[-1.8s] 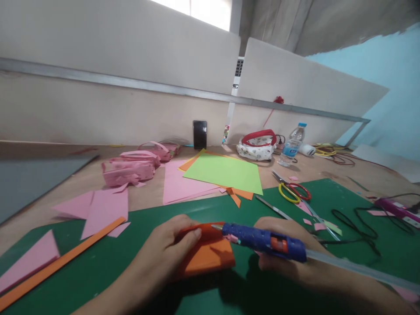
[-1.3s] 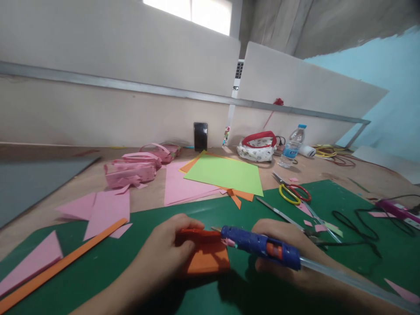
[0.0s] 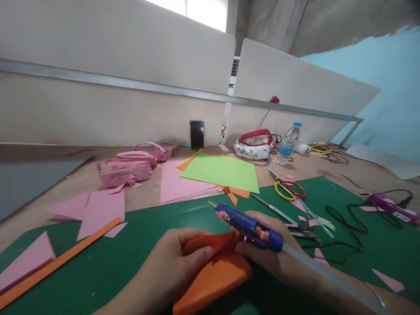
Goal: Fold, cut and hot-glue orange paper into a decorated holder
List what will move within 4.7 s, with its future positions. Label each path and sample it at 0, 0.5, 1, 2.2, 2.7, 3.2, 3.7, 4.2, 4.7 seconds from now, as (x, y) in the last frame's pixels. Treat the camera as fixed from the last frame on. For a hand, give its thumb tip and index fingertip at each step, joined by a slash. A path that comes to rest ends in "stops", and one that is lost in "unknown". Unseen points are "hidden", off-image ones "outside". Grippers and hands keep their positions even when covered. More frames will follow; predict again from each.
blue hot glue gun: (249, 227) (266, 232) (249, 230) (251, 243) (331, 184) (328, 188) (353, 196) stops
folded orange paper holder: (214, 270) (200, 254) (198, 243) (199, 240) (202, 254) (214, 257) (217, 264) (217, 277) (217, 258)
left hand: (219, 249)/(221, 251) (195, 239)/(207, 238) (211, 236)/(204, 239) (206, 238)/(203, 236) (201, 238)/(205, 238) (211, 236)/(213, 246) (209, 253)/(213, 249) (213, 250)/(220, 262) (217, 240)/(221, 244)
right hand: (242, 247)/(243, 238) (259, 260)/(269, 255) (249, 256)/(259, 254) (248, 261)/(264, 256) (319, 197)/(319, 193) (310, 183)/(303, 175) (230, 237)/(225, 236) (223, 255)/(221, 248) (232, 234)/(230, 227)

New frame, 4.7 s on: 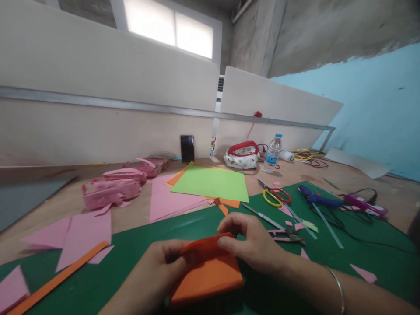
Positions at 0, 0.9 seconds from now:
folded orange paper holder: (207, 270) (206, 234)
left hand: (207, 252)/(212, 256) (203, 257)/(204, 272)
right hand: (221, 245)/(219, 238) (241, 251)/(243, 251)

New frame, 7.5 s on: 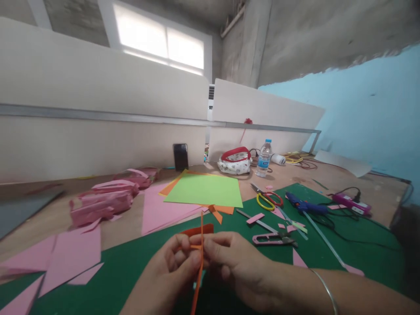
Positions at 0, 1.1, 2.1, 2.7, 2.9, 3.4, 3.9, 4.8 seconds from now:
folded orange paper holder: (197, 234) (207, 247) (205, 249) (201, 242) (202, 241) (204, 242) (207, 246) (206, 248)
long orange paper strip: (200, 262) (232, 228) (259, 253) (224, 232) (225, 235) (224, 245) (225, 250) (282, 234)
left hand: (205, 249)/(189, 255) (204, 263)/(211, 250) (208, 270)/(208, 247) (200, 263)/(201, 234) (201, 262)/(203, 233) (204, 266)/(206, 236) (206, 272)/(211, 240) (204, 272)/(209, 251)
right hand: (200, 246)/(190, 253) (240, 229)/(242, 235) (224, 239)/(227, 239) (228, 235)/(236, 241) (230, 239)/(237, 245) (231, 247)/(236, 253) (231, 257)/(234, 262) (222, 269)/(225, 269)

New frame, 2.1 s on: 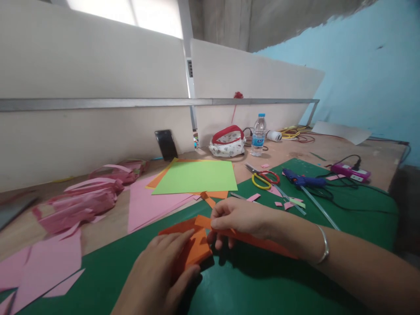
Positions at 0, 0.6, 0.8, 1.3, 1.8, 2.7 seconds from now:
folded orange paper holder: (193, 242) (185, 238) (186, 237) (188, 237) (191, 241) (191, 244)
long orange paper strip: (253, 241) (209, 225) (210, 229) (209, 239) (212, 245) (278, 216)
left hand: (198, 263)/(198, 237) (188, 258)/(186, 228) (188, 258)/(187, 227) (192, 262)/(191, 229) (195, 266)/(197, 233) (193, 266)/(196, 244)
right hand: (213, 229)/(216, 230) (214, 228)/(224, 233) (216, 233)/(225, 237) (218, 241)/(225, 246) (217, 252)/(222, 257) (209, 264)/(215, 262)

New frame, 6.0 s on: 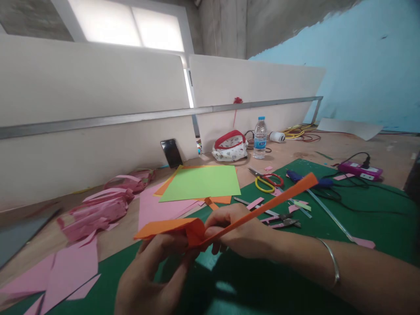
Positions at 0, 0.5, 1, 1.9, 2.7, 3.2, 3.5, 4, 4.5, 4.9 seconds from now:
folded orange paper holder: (177, 234) (184, 239) (176, 238) (172, 238) (193, 214) (192, 216) (210, 269) (205, 277) (210, 278) (211, 281)
long orange paper strip: (259, 211) (262, 220) (272, 230) (276, 239) (219, 188) (223, 176) (177, 199) (159, 210) (154, 208) (160, 206)
right hand: (210, 239)/(205, 241) (211, 242)/(202, 247) (207, 258)/(196, 259) (199, 264)/(191, 255) (211, 213)/(216, 215) (210, 203)/(212, 201) (207, 238)/(204, 232) (203, 246)/(202, 229) (205, 247)/(202, 243) (203, 256)/(203, 244)

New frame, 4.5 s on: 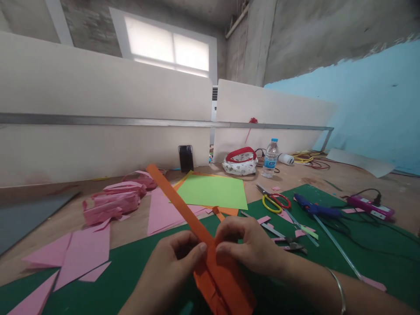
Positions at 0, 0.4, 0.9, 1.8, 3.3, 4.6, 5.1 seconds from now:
folded orange paper holder: (223, 280) (223, 283) (225, 289) (222, 297) (217, 303) (214, 233) (207, 240)
long orange paper strip: (180, 205) (183, 204) (180, 205) (192, 202) (204, 288) hidden hidden
left hand: (209, 242)/(214, 252) (207, 245)/(208, 259) (212, 248)/(219, 250) (214, 262)/(213, 256) (220, 257)/(211, 255) (227, 264)/(217, 247) (221, 249)/(213, 230)
right hand: (219, 251)/(217, 246) (216, 259)/(217, 248) (218, 259)/(216, 252) (222, 262)/(217, 251) (215, 258)/(209, 256) (231, 219)/(234, 212) (224, 246)/(218, 227)

